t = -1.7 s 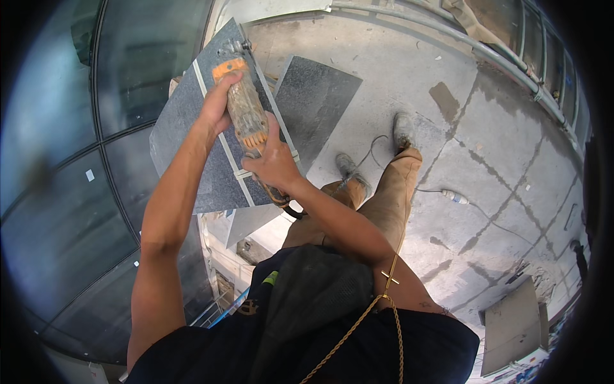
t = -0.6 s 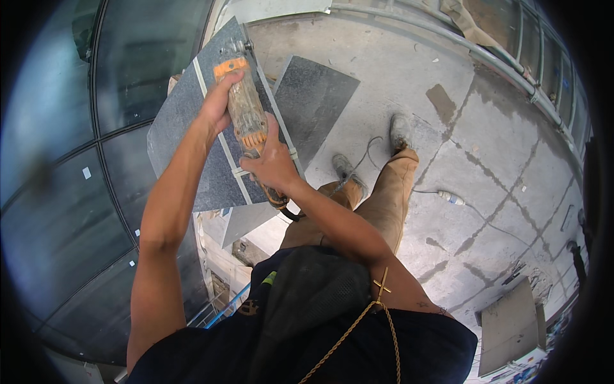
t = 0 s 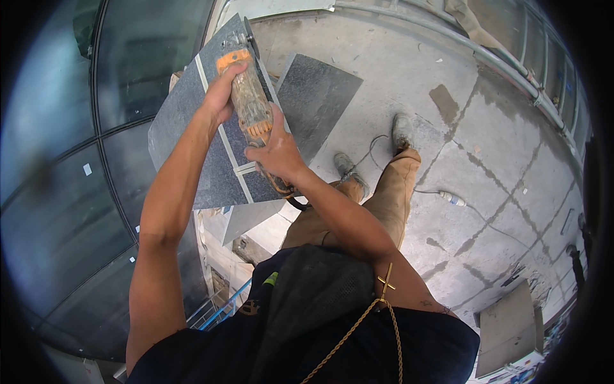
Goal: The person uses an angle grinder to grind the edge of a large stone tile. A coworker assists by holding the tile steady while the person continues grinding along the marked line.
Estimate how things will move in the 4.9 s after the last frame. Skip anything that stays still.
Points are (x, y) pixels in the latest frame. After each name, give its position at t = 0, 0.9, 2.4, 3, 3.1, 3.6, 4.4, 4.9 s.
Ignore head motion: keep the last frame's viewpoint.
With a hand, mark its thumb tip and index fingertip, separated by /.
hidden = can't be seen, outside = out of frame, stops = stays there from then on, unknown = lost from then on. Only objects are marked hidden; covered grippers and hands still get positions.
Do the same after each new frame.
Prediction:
right hand: (251, 149)/(274, 104) (249, 155)/(272, 109) (249, 146)/(273, 100) (251, 154)/(275, 108) (251, 154)/(275, 108) (246, 144)/(270, 100) (253, 163)/(275, 116) (248, 150)/(272, 104)

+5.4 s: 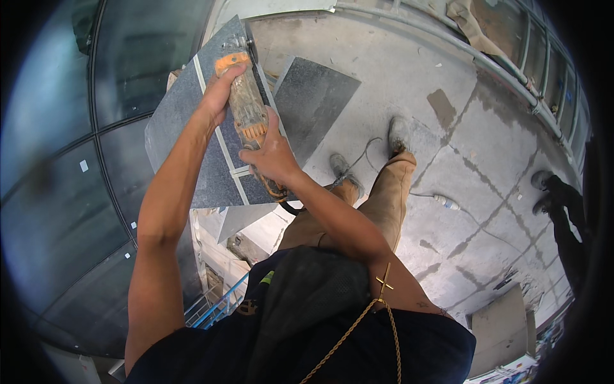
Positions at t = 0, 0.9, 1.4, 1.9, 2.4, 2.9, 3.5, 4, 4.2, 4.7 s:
orange and gray angle grinder: (249, 111) (254, 131) (249, 115) (252, 119) (254, 132) (248, 116) (252, 122) (255, 131) (253, 126) (249, 112)
left hand: (242, 63)/(243, 68) (246, 79)/(245, 81) (241, 67)/(246, 71) (243, 69)/(248, 72) (247, 82)/(246, 83) (240, 68)/(242, 72) (243, 71)/(247, 74) (247, 79)/(245, 80) (243, 78)/(243, 80) (241, 66)/(244, 72)
right hand: (244, 152)/(269, 107) (248, 174)/(272, 124) (246, 156)/(269, 111) (247, 162)/(271, 115) (250, 174)/(273, 125) (245, 158)/(269, 112) (247, 163)/(270, 117) (250, 172)/(273, 124) (248, 169)/(272, 122) (247, 154)/(270, 109)

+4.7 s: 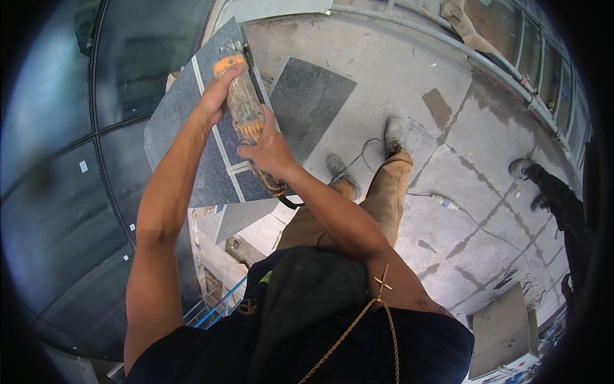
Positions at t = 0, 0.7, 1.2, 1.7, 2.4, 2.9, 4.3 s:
orange and gray angle grinder: (247, 109) (253, 127) (252, 126) (248, 112) (253, 132) stops
left hand: (239, 65)/(242, 72) (246, 79)/(244, 82) (244, 78)/(244, 80) (241, 67)/(243, 72) (247, 82)/(247, 84) (245, 84)/(242, 86) (247, 82)/(248, 84)
right hand: (244, 149)/(266, 107) (247, 169)/(268, 123) (247, 165)/(269, 120) (244, 150)/(267, 109) (248, 172)/(271, 126) stops

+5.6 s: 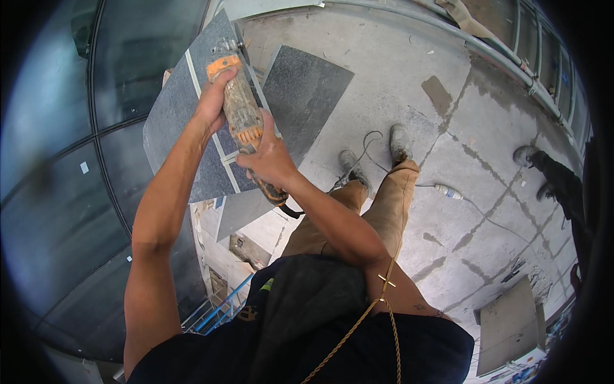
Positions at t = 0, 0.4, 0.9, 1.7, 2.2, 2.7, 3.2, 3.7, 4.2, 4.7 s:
left hand: (233, 67)/(239, 72) (233, 71)/(240, 76) (233, 69)/(235, 75) (231, 65)/(235, 71) (230, 70)/(240, 77) (234, 80)/(246, 89) (231, 73)/(242, 82) (233, 82)/(247, 92) (231, 77)/(243, 87) (230, 70)/(243, 80)

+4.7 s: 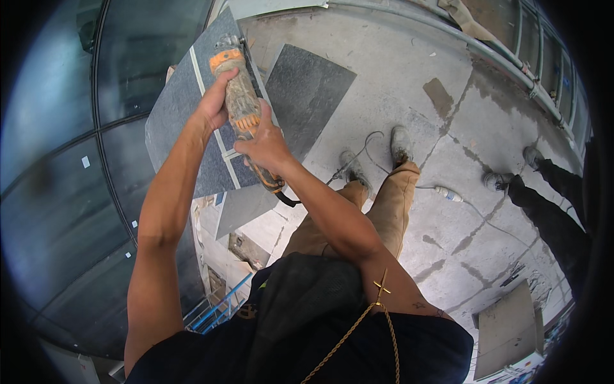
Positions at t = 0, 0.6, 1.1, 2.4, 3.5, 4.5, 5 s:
orange and gray angle grinder: (243, 104) (249, 121) (245, 109) (248, 121) (249, 122) (246, 112) (251, 126)
left hand: (233, 66)/(246, 77) (237, 78)/(252, 90) (235, 72)/(247, 84) (236, 80)/(251, 92) (238, 82)/(254, 94) (236, 72)/(252, 85) unknown
right hand: (238, 145)/(263, 102) (244, 161)/(267, 114) (240, 152)/(264, 107) (243, 162)/(266, 116) (245, 163)/(268, 117) (242, 155)/(264, 109) (246, 167)/(269, 121)

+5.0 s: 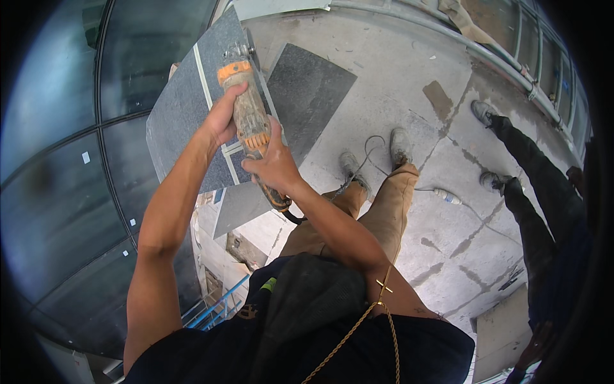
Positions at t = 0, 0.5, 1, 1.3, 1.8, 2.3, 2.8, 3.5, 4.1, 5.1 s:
orange and gray angle grinder: (251, 121) (250, 120) (245, 102) (248, 108) (253, 118) (254, 122) (249, 109) (251, 121) (254, 129) (249, 109)
right hand: (245, 161)/(270, 117) (246, 160)/(270, 115) (239, 145)/(263, 103) (242, 149)/(265, 105) (248, 159)/(271, 114) (250, 164)/(274, 118) (244, 150)/(268, 106) (248, 163)/(272, 117) (249, 170)/(274, 124) (243, 151)/(267, 107)

